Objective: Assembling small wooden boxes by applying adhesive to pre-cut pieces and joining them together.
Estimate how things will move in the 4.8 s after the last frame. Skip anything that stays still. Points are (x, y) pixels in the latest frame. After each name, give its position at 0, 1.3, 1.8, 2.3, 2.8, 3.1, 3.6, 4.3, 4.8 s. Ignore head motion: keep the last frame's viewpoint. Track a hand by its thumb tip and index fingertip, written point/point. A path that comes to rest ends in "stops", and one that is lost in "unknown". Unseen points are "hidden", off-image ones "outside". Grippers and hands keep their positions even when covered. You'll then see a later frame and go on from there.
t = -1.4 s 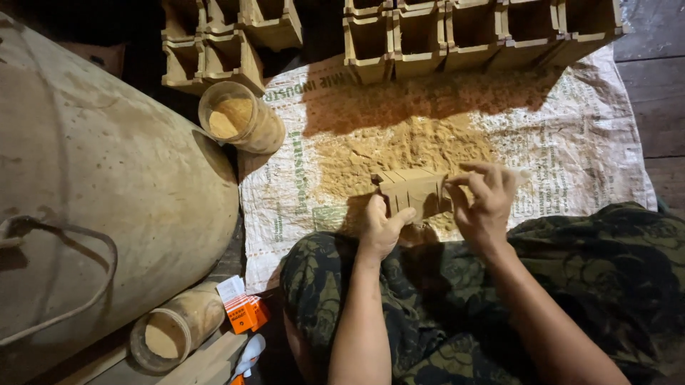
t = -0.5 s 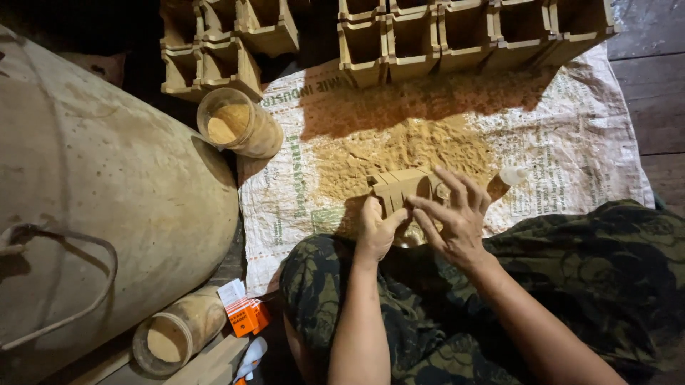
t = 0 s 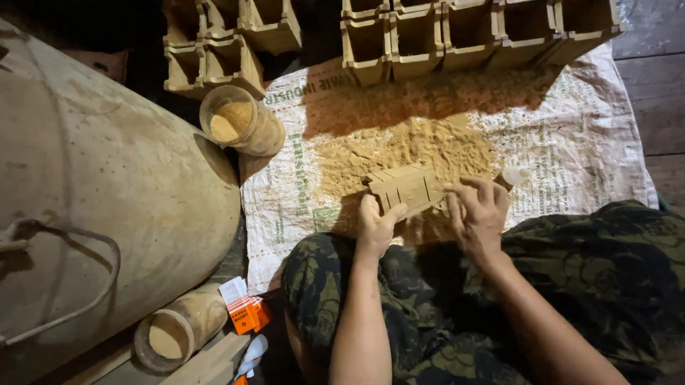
small grooved wooden box: (405, 191) (405, 207) (404, 207) (409, 195) (413, 195) (412, 196) (412, 192) stops
small white glue bottle: (516, 176) (516, 176) (516, 176) (516, 176) (515, 174) (467, 189) (425, 204) (400, 205) (399, 205)
left hand: (397, 211)/(387, 201) (406, 226)/(401, 219) (418, 221)/(415, 210) (402, 217)/(392, 207) (405, 215)/(395, 205) (384, 194)/(392, 196) (361, 191)/(392, 200) (357, 192)/(391, 217) (357, 195)/(392, 216)
right hand: (450, 196)/(446, 190) (422, 180)/(421, 175) (410, 190)/(413, 183) (509, 193)/(540, 191) (506, 169)/(515, 160) (460, 193)/(471, 179) (432, 209)/(432, 199) (414, 208)/(410, 204) (410, 211)/(407, 204)

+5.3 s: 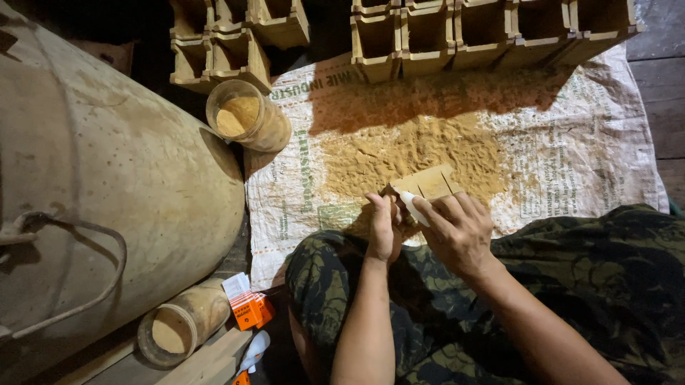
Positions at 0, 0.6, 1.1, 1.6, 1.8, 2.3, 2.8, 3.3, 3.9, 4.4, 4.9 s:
small grooved wooden box: (426, 190) (427, 191) (426, 193) (424, 195) (424, 195) (424, 196) (423, 197) (424, 197) (393, 188) (359, 173) (353, 181)
small white glue bottle: (414, 206) (416, 206) (428, 204) (435, 200) (440, 200) (448, 195) (458, 193) (467, 190) (537, 176) stops
left hand: (368, 191)/(398, 217) (370, 190)/(400, 215) (367, 192)/(405, 204) (373, 186)/(401, 207) (371, 193)/(393, 208) (370, 197)/(393, 206) (369, 195)/(392, 204) (370, 200)/(392, 206) (358, 203)/(374, 206) (398, 206)/(374, 188) (341, 196)/(342, 182)
right hand: (418, 214)/(417, 203) (421, 210)/(416, 204) (431, 207)/(428, 206) (441, 202)/(436, 202) (446, 201)/(441, 200) (457, 200)/(451, 198) (464, 195)/(459, 192) (475, 193)/(469, 191) (536, 190)/(549, 180) (562, 201)/(611, 171) (521, 192)/(484, 189)

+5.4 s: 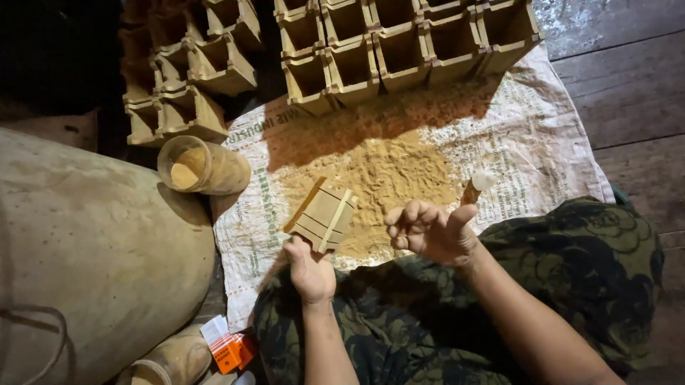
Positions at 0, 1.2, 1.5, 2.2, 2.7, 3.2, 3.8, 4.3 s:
small grooved wooden box: (323, 214) (355, 225) (363, 219) (306, 212) (327, 212) (342, 210) stops
left hand: (285, 249)/(295, 229) (280, 230)/(331, 222) (297, 235)/(327, 257) (289, 231)/(291, 229) (304, 221)/(313, 227) (321, 222)/(328, 220) stops
right hand: (473, 215)/(412, 218) (386, 234)/(382, 218) (379, 208)/(384, 215) (381, 204)/(376, 178) (385, 204)/(384, 201) (371, 221)/(374, 200) (372, 224)/(377, 200) (372, 214)/(375, 199)

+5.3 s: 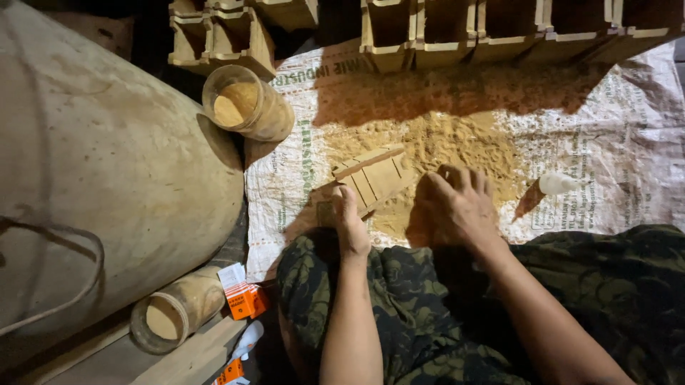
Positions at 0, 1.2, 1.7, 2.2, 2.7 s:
small grooved wooden box: (374, 179) (389, 179) stops
left hand: (341, 187)/(344, 180) (356, 189)/(361, 176) (349, 186)/(353, 167) (348, 185)/(358, 162) (341, 186)/(348, 170)
right hand: (443, 200)/(427, 175) (398, 218)/(397, 199) (399, 226)/(399, 202) (387, 235)/(387, 210) (427, 214)/(432, 212)

